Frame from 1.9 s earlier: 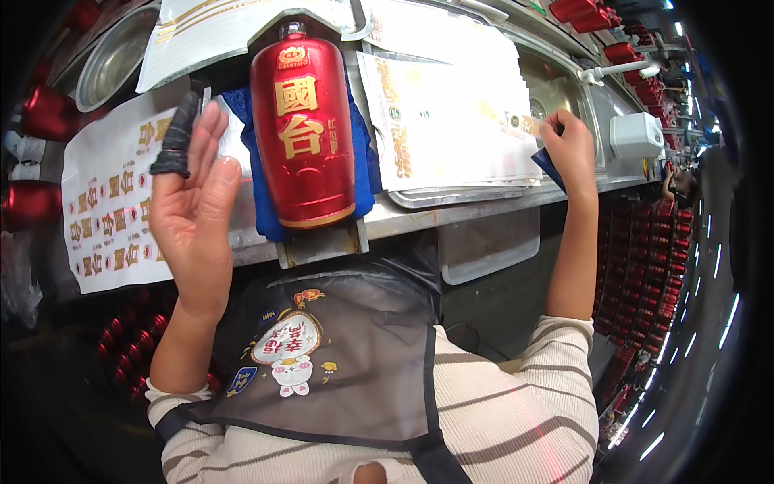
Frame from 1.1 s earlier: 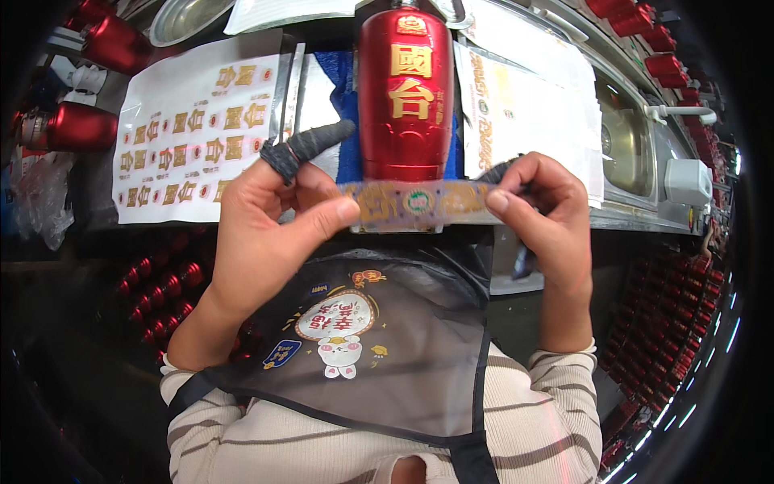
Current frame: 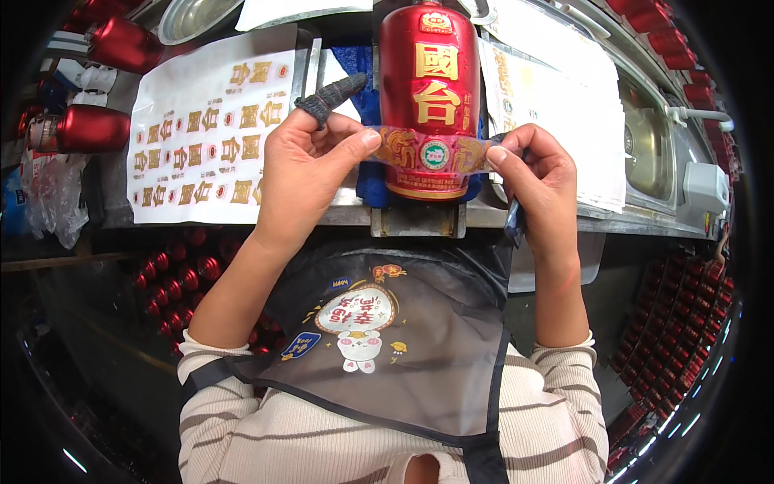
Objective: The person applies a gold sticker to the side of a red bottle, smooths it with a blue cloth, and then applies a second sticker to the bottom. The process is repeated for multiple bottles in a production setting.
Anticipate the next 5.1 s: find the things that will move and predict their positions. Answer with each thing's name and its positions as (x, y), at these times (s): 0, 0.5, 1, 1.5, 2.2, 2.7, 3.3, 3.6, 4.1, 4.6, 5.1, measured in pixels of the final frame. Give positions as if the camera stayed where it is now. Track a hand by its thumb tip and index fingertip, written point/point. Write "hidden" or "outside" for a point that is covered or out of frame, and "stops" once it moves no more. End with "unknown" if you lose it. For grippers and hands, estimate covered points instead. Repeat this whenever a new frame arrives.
gold dragon decal band: (434, 154) (434, 154) (435, 153) (434, 155) (432, 156) (435, 152) (447, 152) (450, 153) (436, 155) (418, 153) (418, 152)
blue squeegee card: (513, 223) (507, 219) (504, 215) (487, 221) (490, 211) (494, 213) (504, 222) (494, 229) (504, 221) (466, 269) (463, 266)
left hand: (374, 136)/(363, 128) (376, 134)/(368, 128) (384, 132)/(354, 69) (410, 148)/(377, 71) (436, 146)/(395, 84) (435, 149)/(401, 90) (396, 149)/(378, 86) (415, 176)/(387, 90) (416, 145)/(382, 74) (441, 157)/(398, 112) (446, 148)/(400, 112)
right hand: (491, 151)/(500, 156) (484, 149)/(494, 154) (492, 141)/(500, 117) (457, 149)/(478, 113) (466, 136)/(476, 108) (470, 140)/(478, 108) (478, 154)/(484, 111) (459, 167)/(479, 112) (481, 158)/(480, 146) (459, 206)/(467, 156) (457, 201)/(473, 146)

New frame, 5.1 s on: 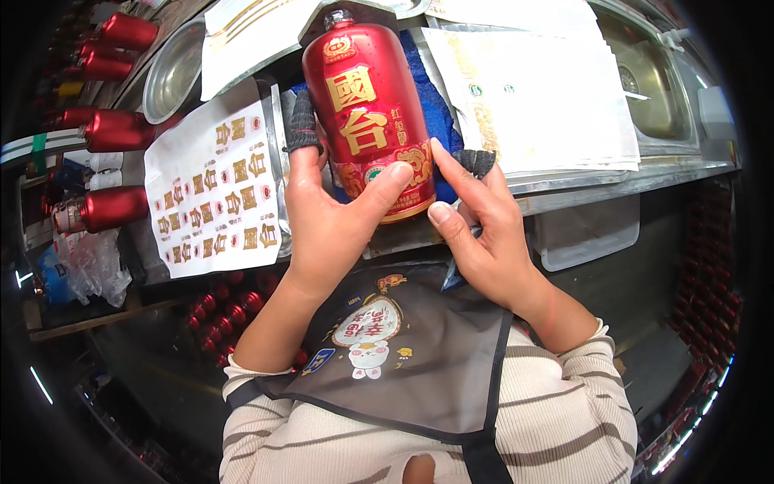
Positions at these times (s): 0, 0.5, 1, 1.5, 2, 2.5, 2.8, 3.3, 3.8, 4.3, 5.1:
gold dragon decal band: (380, 173) (379, 172) (375, 176) (385, 172) (395, 163) (399, 162) (399, 162) (398, 166) (405, 157) (411, 165) (400, 167)
blue squeegee card: (452, 273) (473, 256) (407, 188) (453, 187) (474, 169) (433, 212) (403, 217) (464, 168) (438, 294) (484, 184) (458, 190)
left hand: (403, 163)/(355, 138) (388, 162)/(348, 135) (381, 201)/(334, 133) (385, 159)/(360, 132) (410, 216)/(384, 177) (390, 241)/(370, 208) (351, 210)/(339, 168) (422, 214)/(368, 127) (420, 211)/(351, 117) (394, 163)/(341, 101) (379, 162)/(362, 133)
right hand: (434, 209)/(440, 148) (446, 187)/(439, 149) (402, 181)/(404, 145) (442, 172)/(453, 141) (466, 173)/(479, 139) (446, 246)/(397, 242) (429, 253)/(379, 241) (458, 151)/(468, 131) (427, 281)/(396, 254) (478, 175)/(495, 144) (442, 185)/(447, 166)

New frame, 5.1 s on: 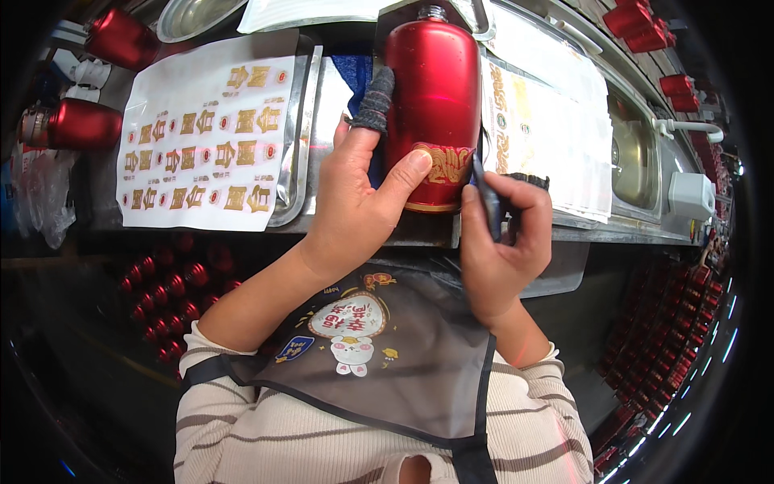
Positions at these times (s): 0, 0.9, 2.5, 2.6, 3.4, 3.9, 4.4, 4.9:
red bottle with gold characters: (432, 111) (437, 111) (423, 114) (427, 112) (428, 113) (427, 114) (416, 112) (419, 109)
gold dragon decal band: (445, 163) (447, 164) (439, 167) (432, 164) (428, 166) (429, 168) (405, 164) (414, 168)
blue squeegee card: (486, 200) (508, 184) (505, 174) (476, 187) (460, 247) (486, 183) (511, 181) (465, 219)
left hand: (426, 153)/(411, 121) (435, 151)/(415, 121) (421, 203)/(398, 93) (424, 206)/(405, 103) (415, 188)/(387, 108) (438, 206)/(434, 143) (410, 206)/(393, 114) (434, 205)/(403, 133)
right hand: (470, 192)/(486, 176) (481, 176)/(505, 156) (468, 180)/(485, 155) (461, 198)/(478, 175) (455, 181)/(463, 182) (480, 167)/(496, 151) (508, 167)/(522, 153) (453, 155)/(466, 168)

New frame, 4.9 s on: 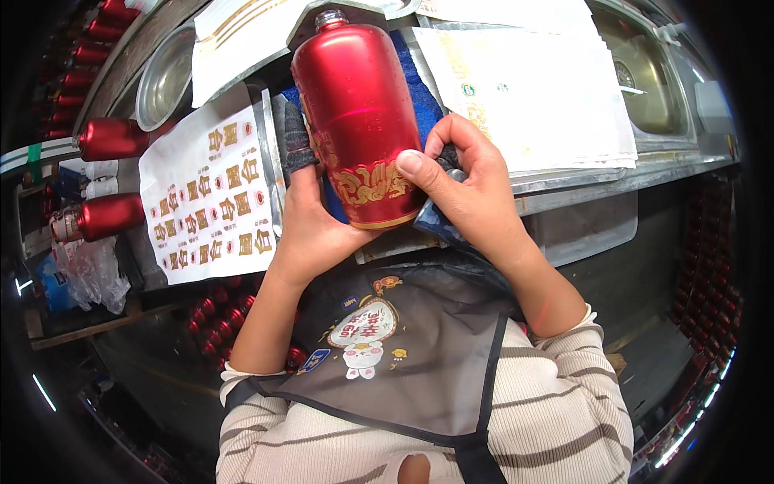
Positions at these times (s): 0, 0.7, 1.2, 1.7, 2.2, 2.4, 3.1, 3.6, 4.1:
gold dragon decal band: (366, 184) (383, 174) (384, 179) (390, 175) (385, 165) (401, 168) (406, 158) (420, 163) (389, 170)
blue squeegee card: (438, 218) (468, 198) (466, 174) (456, 174) (440, 200) (456, 206) (396, 201) (397, 226) (435, 188)
left hand: (406, 210)/(361, 145) (406, 214)/(361, 134) (407, 212)/(356, 133) (400, 213)/(367, 145) (395, 212)/(384, 165) (382, 209)/(375, 170) (387, 209)/(335, 128) (406, 188)/(372, 116) (394, 203)/(321, 125)
right hand: (401, 158)/(430, 161) (454, 148)/(459, 143) (452, 160)/(463, 142) (452, 156)/(469, 139) (434, 200)/(430, 188) (435, 203)/(429, 187) (421, 212)/(391, 199) (436, 214)/(396, 200) (427, 187)/(436, 160)

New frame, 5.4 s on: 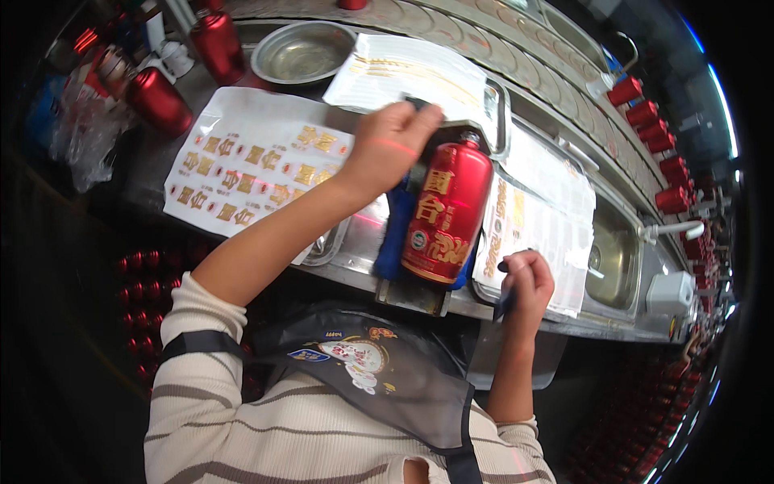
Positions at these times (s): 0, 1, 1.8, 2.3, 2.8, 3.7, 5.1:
red bottle with gold characters: (447, 208) (122, 432) outside outside hidden hidden hidden
blue squeegee card: (503, 302) hidden hidden hidden hidden hidden (481, 300)
plain red bottle: (155, 99) (155, 99) (155, 99) (155, 99) (155, 99) (184, 91) (451, 219)
left hand: (440, 115)/(426, 142) (119, 462)/(123, 472) outside outside (168, 451)/(176, 457) (173, 71)/(139, 67) (436, 191)/(414, 153)
right hand: (503, 269)/(509, 256) (320, 267)/(269, 194) (381, 240)/(382, 231) (388, 242)/(391, 231) (330, 334)/(329, 322) (494, 277)/(495, 256) (466, 305)/(506, 238)

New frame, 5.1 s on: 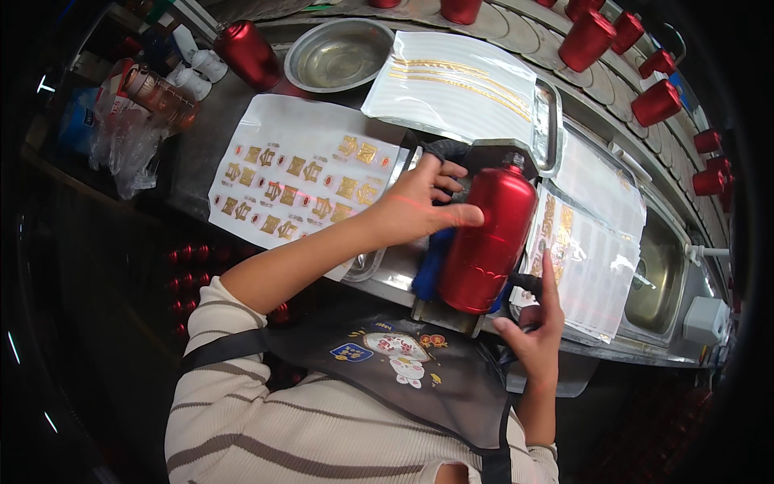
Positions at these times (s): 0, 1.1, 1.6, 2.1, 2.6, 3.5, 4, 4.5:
blue squeegee card: (514, 317) (524, 302) (534, 303) (547, 166) (547, 137) (582, 366) (538, 371) (540, 377)
thin gold decal strip: (460, 70) (461, 74) (456, 73) (441, 63) (466, 14) (529, 247) (490, 302) (496, 297)
left hand: (475, 209)/(455, 166) (399, 63)/(377, 55) (385, 47)/(370, 44) (418, 9)/(399, 2) outside (465, 189)/(452, 144) (435, 275)/(424, 227) (459, 300)/(465, 223)
right hand: (499, 321)/(544, 255) (531, 264)/(548, 231) (543, 259)/(561, 227) (540, 121)/(522, 99) (529, 85)/(517, 53) (561, 306)/(564, 310) (529, 327)/(528, 332) (537, 332)/(536, 338)

